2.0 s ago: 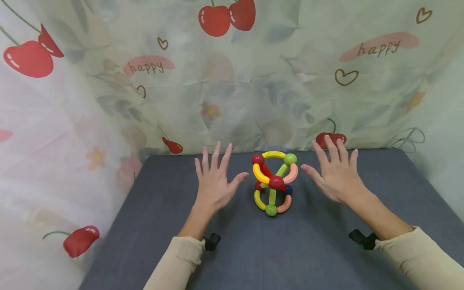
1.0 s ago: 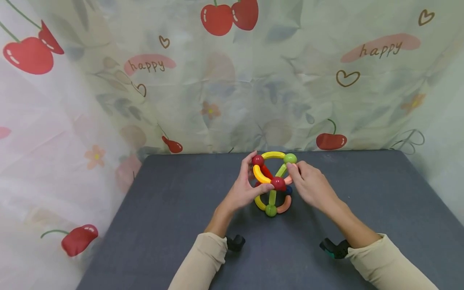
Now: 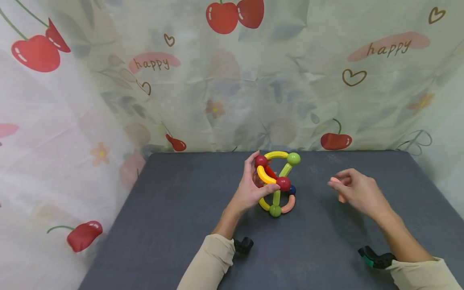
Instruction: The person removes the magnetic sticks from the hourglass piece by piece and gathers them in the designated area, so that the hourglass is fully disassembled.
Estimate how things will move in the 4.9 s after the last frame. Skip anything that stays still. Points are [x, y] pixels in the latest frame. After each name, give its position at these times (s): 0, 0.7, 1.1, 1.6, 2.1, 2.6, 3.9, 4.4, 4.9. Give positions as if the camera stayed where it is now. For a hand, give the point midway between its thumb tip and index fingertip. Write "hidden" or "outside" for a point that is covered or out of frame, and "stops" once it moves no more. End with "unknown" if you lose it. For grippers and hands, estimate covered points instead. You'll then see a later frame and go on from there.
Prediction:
pink curved magnetic stick: [339, 190] [370, 208] stops
green magnetic ball: [294, 159] [294, 159] [293, 159] [293, 157] [295, 157] [301, 152] hidden [301, 163] [301, 163]
yellow curved magnetic stick: [276, 154] [276, 154] [276, 154] [276, 154] [276, 154] [276, 154] [279, 150] [340, 165] [371, 197]
right hand: [328, 178] [323, 174] [286, 160] [286, 159] [285, 161] [291, 152] [278, 152] [336, 165] [370, 195]

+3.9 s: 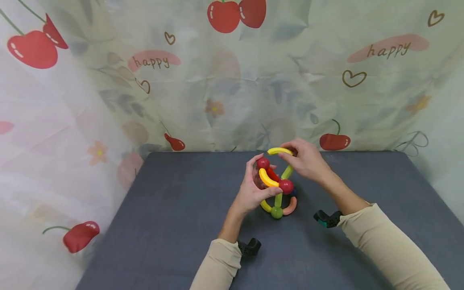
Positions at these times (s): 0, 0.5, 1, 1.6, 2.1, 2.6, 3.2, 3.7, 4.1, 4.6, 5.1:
yellow curved magnetic stick: [280, 151] [340, 165] [369, 197] [373, 198] stops
red magnetic ball: [286, 187] [286, 187] [286, 187] [288, 187] [286, 182] [288, 181] [311, 154] [314, 162] stops
orange curved magnetic stick: [267, 180] [267, 180] [267, 180] [269, 179] [268, 178] [272, 180] [272, 180] [272, 179] [276, 176] [280, 174] [298, 163]
left hand: [268, 168] [268, 168] [270, 169] [268, 169] [267, 167] [264, 162] stops
right hand: [278, 152] [336, 166] [368, 195] [283, 188] [278, 185] [279, 184] [304, 154] [311, 157] [284, 177] [280, 174] [299, 167]

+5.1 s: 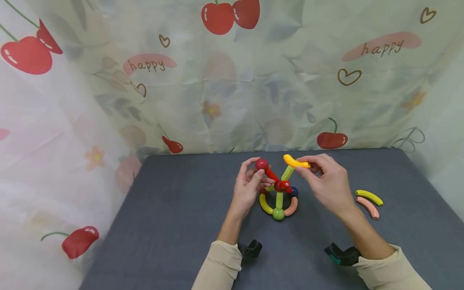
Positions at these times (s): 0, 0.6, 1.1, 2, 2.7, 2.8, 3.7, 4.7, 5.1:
orange curved magnetic stick: [295, 163] [351, 207] hidden hidden [354, 208] stops
red magnetic ball: [262, 165] [262, 165] [262, 165] [286, 143] [314, 169] stops
short red magnetic stick: [271, 175] [271, 175] [271, 175] [275, 175] [274, 175] [274, 175] [270, 174] [191, 193] [190, 205]
left hand: [260, 163] [267, 164] [277, 174] [277, 176] [277, 177] [276, 177] [269, 171] [191, 190] [229, 179]
right hand: [296, 166] [350, 208] [323, 187] [283, 143] [310, 168] [310, 168] [276, 186] stops

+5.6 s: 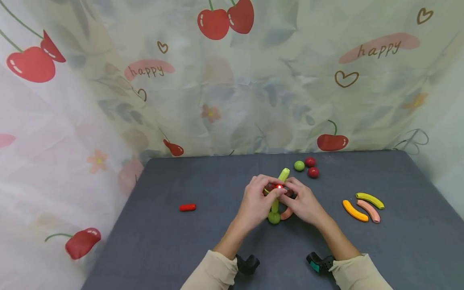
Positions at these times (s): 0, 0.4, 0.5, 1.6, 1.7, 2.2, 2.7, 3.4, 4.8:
short red magnetic stick: [279, 188] [231, 179] [215, 181] [195, 190] stops
short light green magnetic stick: [283, 175] [283, 175] [283, 175] [284, 175] [285, 175] [281, 177] [215, 174] [182, 189] [179, 191]
left hand: [282, 185] [230, 172] [214, 175] [282, 167] [286, 168] [283, 170] [214, 169] [184, 181] [274, 195]

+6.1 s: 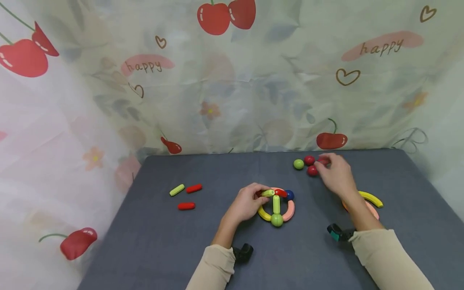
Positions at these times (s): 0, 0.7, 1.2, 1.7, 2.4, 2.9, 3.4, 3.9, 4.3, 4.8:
short light green magnetic stick: [268, 193] [268, 189] [204, 185] [205, 188] [206, 192] stops
short light green magnetic stick: [276, 205] [276, 205] [276, 205] [276, 205] [275, 205] [239, 175] [209, 177] stops
short red magnetic stick: [281, 193] [281, 193] [281, 193] [281, 193] [281, 193] [281, 193] [281, 193] [281, 193] [283, 189] [229, 170]
left hand: [269, 193] [268, 189] [208, 184] [226, 183] [275, 210] [239, 177] [211, 175] [270, 186] [285, 188] [232, 168]
right hand: [313, 162] [283, 191] stops

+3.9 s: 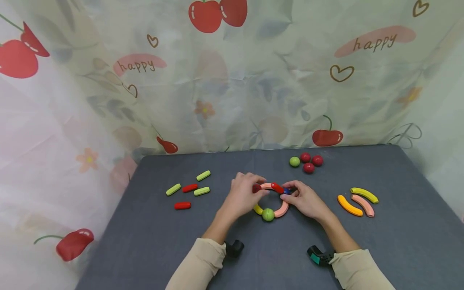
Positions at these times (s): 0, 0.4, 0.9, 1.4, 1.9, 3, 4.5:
short red magnetic stick: [278, 188] [278, 187] [225, 169] [189, 172] [189, 177] stops
pink curved magnetic stick: [282, 209] [282, 209] [282, 209] [282, 209] [282, 209] [297, 208] [346, 215]
left hand: [265, 184] [280, 186] [227, 166] [190, 170] [221, 169] [263, 191] [262, 191]
right hand: [280, 189] [280, 190] [280, 190] [280, 190] [280, 190] [290, 200] [279, 194]

